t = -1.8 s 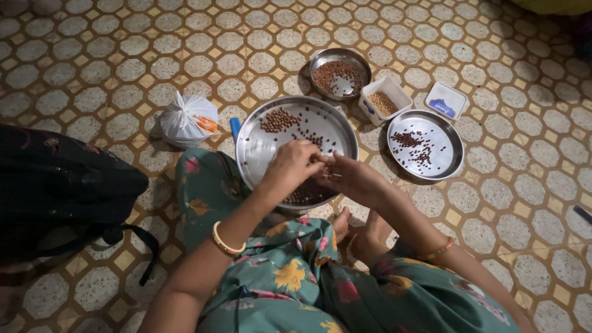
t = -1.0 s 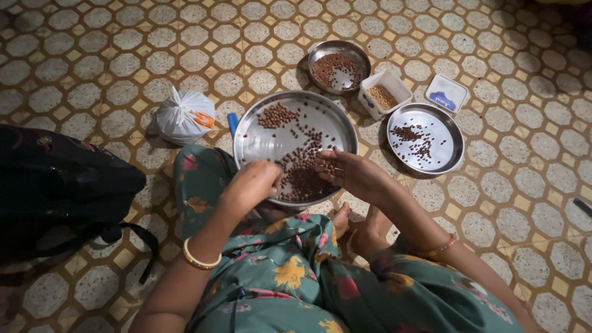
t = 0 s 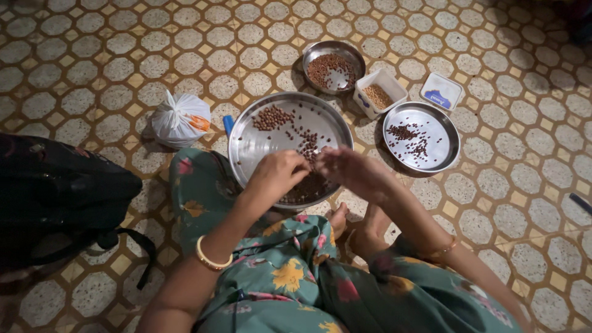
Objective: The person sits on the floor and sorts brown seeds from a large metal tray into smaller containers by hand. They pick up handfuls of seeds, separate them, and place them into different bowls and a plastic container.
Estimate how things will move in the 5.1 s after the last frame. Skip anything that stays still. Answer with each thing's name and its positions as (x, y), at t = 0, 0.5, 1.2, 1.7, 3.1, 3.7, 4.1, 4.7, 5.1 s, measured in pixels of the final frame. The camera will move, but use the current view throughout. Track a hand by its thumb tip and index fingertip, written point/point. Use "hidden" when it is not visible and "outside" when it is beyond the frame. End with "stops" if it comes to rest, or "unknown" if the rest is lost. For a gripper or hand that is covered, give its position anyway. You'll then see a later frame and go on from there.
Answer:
handful of brown seeds: (333, 166) (362, 154) (363, 155) (360, 154) (358, 155) (349, 145) hidden hidden hidden
left hand: (306, 173)/(305, 168) (298, 192)/(295, 185) (297, 190)/(290, 183) (307, 192)/(305, 187) (293, 158)/(285, 130) (326, 167)/(322, 127) (314, 156)/(315, 129) (275, 143)/(274, 126) (269, 133)/(277, 115)
right hand: (344, 144)/(324, 154) (381, 134)/(358, 137) (381, 134)/(356, 137) (376, 135)/(354, 137) (371, 136)/(352, 138) (348, 126)/(338, 127) (362, 121)/(364, 117) (350, 36)/(352, 26) (302, 84)/(299, 76)

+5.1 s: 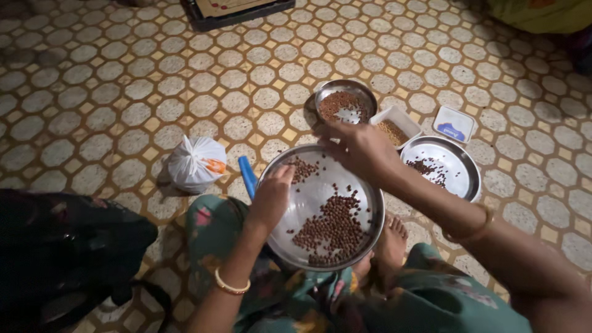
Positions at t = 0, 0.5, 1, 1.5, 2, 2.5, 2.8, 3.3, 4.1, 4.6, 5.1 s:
left hand: (285, 184)/(292, 166) (286, 161)/(286, 159) (282, 165)/(280, 163) (286, 169)/(284, 167) (289, 172)/(287, 170) (312, 179)/(310, 174) (304, 182)/(302, 179) (303, 198)/(303, 193) (302, 193)/(301, 192) (304, 200)/(301, 196) (297, 195)/(295, 193)
right hand: (320, 143)/(316, 134) (342, 183)/(329, 181) (347, 192)/(333, 193) (347, 194)/(332, 194) (347, 195)/(334, 195) (350, 182)/(331, 188) (344, 186)/(329, 196) (349, 183)/(332, 191) (350, 181)/(332, 190) (350, 181)/(331, 190) (344, 187)/(329, 196)

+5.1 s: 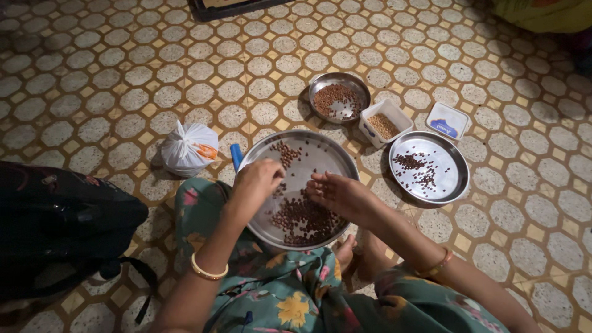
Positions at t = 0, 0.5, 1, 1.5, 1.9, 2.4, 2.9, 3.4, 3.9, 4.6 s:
handful of brown seeds: (325, 190) (325, 191) (314, 196) (316, 197) (317, 198) (317, 197) (311, 198) (330, 188) (333, 186) (356, 177)
left hand: (283, 178)/(282, 176) (279, 183)/(275, 180) (281, 179)/(280, 176) (282, 196)/(277, 186) (285, 196)/(283, 189) (277, 186)/(281, 184) (302, 184)/(305, 182) (288, 199)/(286, 196) (273, 198)/(272, 193) (260, 175)/(264, 167)
right hand: (329, 172)/(314, 180) (329, 172)/(314, 179) (318, 177)/(304, 187) (320, 178)/(305, 187) (320, 177)/(305, 188) (320, 178)/(305, 187) (317, 177)/(303, 186) (341, 166)/(323, 176) (346, 165)/(324, 175) (372, 161)/(350, 161)

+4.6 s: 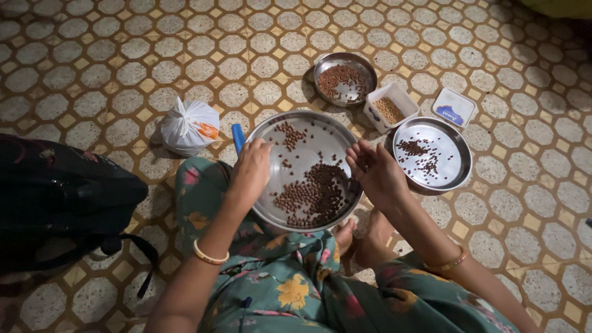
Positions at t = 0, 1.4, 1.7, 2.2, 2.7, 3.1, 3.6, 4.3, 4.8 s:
handful of brown seeds: (364, 161) (364, 160) (363, 161) (362, 161) (340, 169) (339, 171) (334, 171) stops
left hand: (266, 156)/(270, 147) (279, 141)/(286, 126) (272, 140)/(278, 134) (283, 150)/(279, 147) (316, 150)/(315, 143) (292, 143)/(292, 142) (315, 145)/(316, 139) (295, 137)/(293, 132) (300, 140)/(297, 141)
right hand: (383, 144)/(360, 143) (378, 144)/(358, 145) (377, 144)/(357, 146) (377, 145)/(357, 145) (353, 147)/(330, 157) (350, 149)/(331, 158) (345, 150)/(326, 160) (339, 153)/(322, 162) (339, 154)/(323, 162)

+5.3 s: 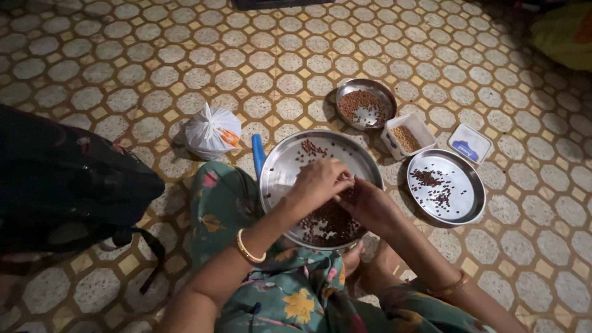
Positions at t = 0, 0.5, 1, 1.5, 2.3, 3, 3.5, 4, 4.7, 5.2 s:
left hand: (350, 183)/(343, 175) (304, 150)/(314, 145) (318, 147)/(314, 154) (317, 143)/(317, 149) (315, 159)/(311, 155) (318, 160)/(318, 157) (346, 174)/(346, 165) (304, 164)/(301, 161) (304, 164)/(300, 161) (308, 163)/(306, 159)

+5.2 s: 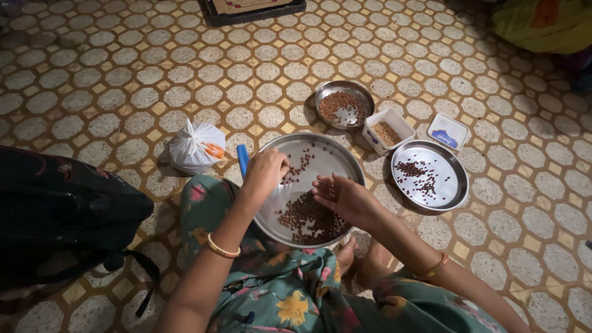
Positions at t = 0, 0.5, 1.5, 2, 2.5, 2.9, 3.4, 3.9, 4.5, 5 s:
left hand: (287, 168)/(285, 164) (310, 171)/(308, 164) (286, 183)/(283, 177) (283, 179)/(283, 181) (306, 178)/(306, 172) (282, 186)/(276, 183) (285, 179)/(281, 177) (287, 167)/(285, 165) (286, 183)/(284, 176) (295, 162)/(293, 160)

